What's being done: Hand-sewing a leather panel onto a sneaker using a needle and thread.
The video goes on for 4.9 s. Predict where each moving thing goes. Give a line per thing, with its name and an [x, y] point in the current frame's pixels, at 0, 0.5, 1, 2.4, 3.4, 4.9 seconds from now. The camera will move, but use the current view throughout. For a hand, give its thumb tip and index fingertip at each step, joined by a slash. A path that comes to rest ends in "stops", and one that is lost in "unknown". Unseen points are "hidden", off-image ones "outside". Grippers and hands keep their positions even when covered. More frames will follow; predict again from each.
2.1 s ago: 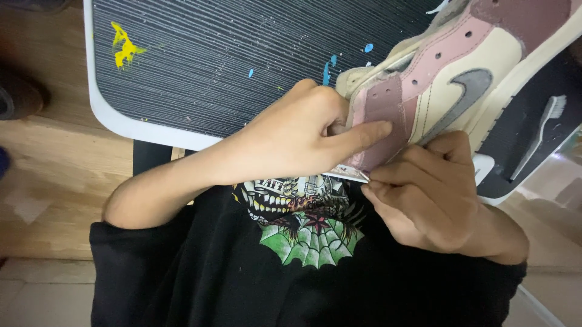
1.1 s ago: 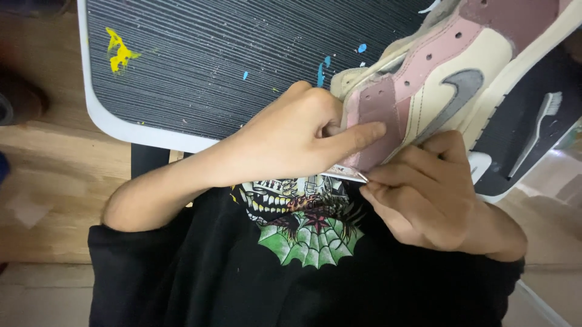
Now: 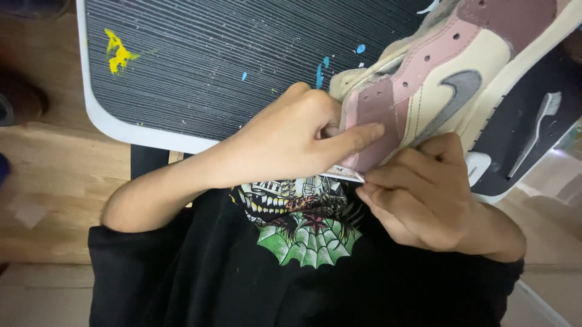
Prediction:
right hand: [360, 179]/[387, 199] [359, 176]/[379, 188] [359, 177]/[376, 189] [355, 175]/[374, 196] [351, 176]/[376, 194] [366, 178]/[387, 196]

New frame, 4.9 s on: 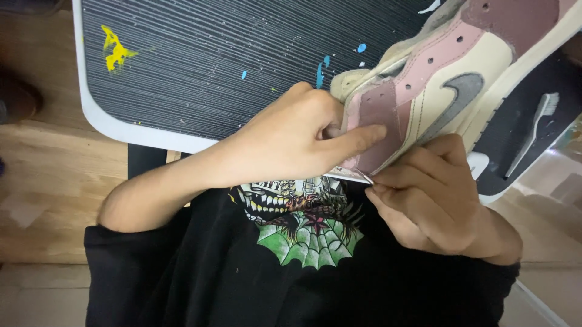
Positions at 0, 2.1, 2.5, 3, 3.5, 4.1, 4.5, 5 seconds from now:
pink and cream high-top sneaker: [443, 79] [484, 108] [482, 117] [524, 115] [478, 115] [467, 146] [369, 182] [424, 148]
thin metal needle tool: [368, 180] hidden outside [498, 219] [552, 203] outside [498, 188] [504, 185]
left hand: [382, 134]/[304, 155] [410, 166]/[420, 136] [388, 140]/[353, 170] [515, 168]/[492, 158] [379, 203]/[407, 120] [436, 236]/[462, 83] [458, 179]/[463, 73] [545, 147]/outside
right hand: [367, 178]/[388, 196] [524, 216]/outside [521, 178]/outside [436, 173]/[521, 136] [418, 176]/[471, 149] [519, 212]/[540, 204] [445, 197]/[445, 188] [478, 183]/[467, 174]

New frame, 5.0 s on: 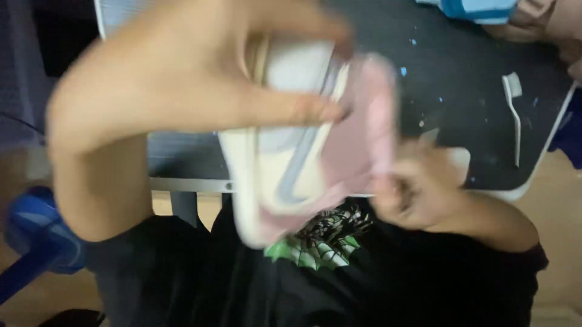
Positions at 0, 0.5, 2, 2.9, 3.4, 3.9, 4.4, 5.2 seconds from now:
pink and cream high-top sneaker: [309, 150] [379, 103] [344, 106] [337, 118] [339, 140] [343, 142] [343, 140] [377, 124]
thin metal needle tool: [414, 168] [364, 87] [346, 178] [343, 174] [345, 175] [354, 181] [341, 180] [339, 189]
left hand: [331, 128]/[343, 69] [325, 175]/[315, 142] [310, 150]/[321, 150] [313, 144]/[308, 168] [313, 145]/[294, 166] [317, 146]/[299, 164] [318, 144]/[296, 166] [323, 154]/[320, 170]
right hand: [388, 170]/[388, 167] [317, 92]/[321, 88] [341, 181]/[356, 196] [335, 169]/[342, 180] [339, 172]/[345, 181] [341, 174]/[368, 195] [333, 173]/[353, 189] [332, 184]/[355, 195]

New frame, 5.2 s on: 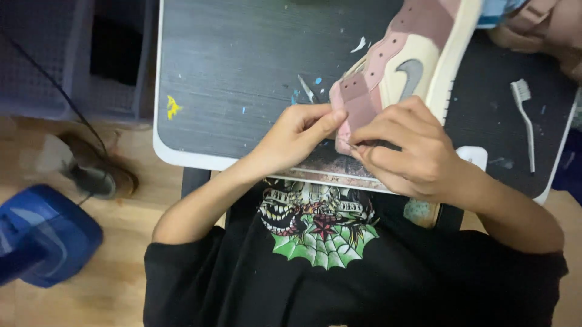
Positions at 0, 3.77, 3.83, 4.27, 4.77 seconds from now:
pink and cream high-top sneaker: [400, 73] [398, 79] [398, 79] [393, 89] [387, 82]
thin metal needle tool: [358, 150] hidden hidden [452, 147] [390, 146]
left hand: [342, 116]/[338, 141] [315, 134]/[328, 61] [295, 114]/[303, 72] [336, 117]/[356, 114] [334, 107]/[326, 140]

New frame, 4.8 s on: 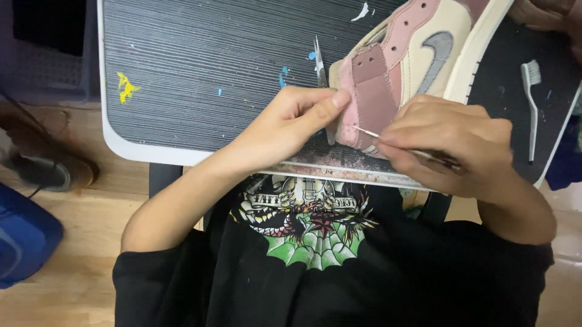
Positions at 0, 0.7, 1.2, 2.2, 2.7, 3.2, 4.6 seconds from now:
pink and cream high-top sneaker: [414, 68] [414, 72] [408, 70] [404, 72] stops
thin metal needle tool: [409, 147] [401, 161] [375, 157] [368, 147] [373, 147] [371, 150] [367, 154]
left hand: [345, 98]/[330, 136] [348, 103]/[331, 141] [346, 102]/[315, 135] [346, 101]/[302, 131] [347, 106]/[306, 141] [347, 107]/[304, 139] [345, 103]/[304, 133]
right hand: [377, 146]/[386, 137] [375, 142]/[413, 163] [366, 149]/[406, 173] [360, 145]/[393, 168] [367, 146]/[390, 168] [364, 152]/[389, 171] [366, 152]/[396, 179]

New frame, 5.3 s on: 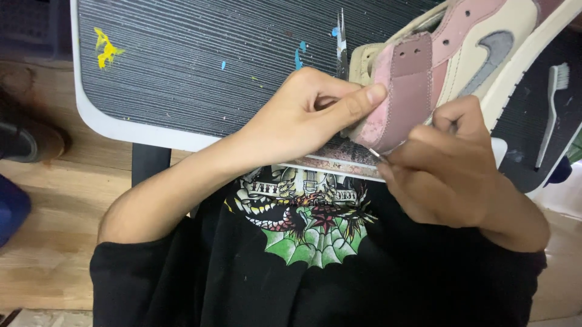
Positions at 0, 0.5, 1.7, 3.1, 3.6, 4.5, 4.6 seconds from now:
thin metal needle tool: [385, 161] [388, 160] [401, 154] [405, 151] [403, 151] [405, 149] [403, 154]
right hand: [386, 152]/[422, 190] [387, 155]/[423, 187] [406, 158]/[433, 185] [406, 155]/[436, 180] [406, 156]/[432, 181] [402, 153]/[430, 176] [405, 160]/[436, 182]

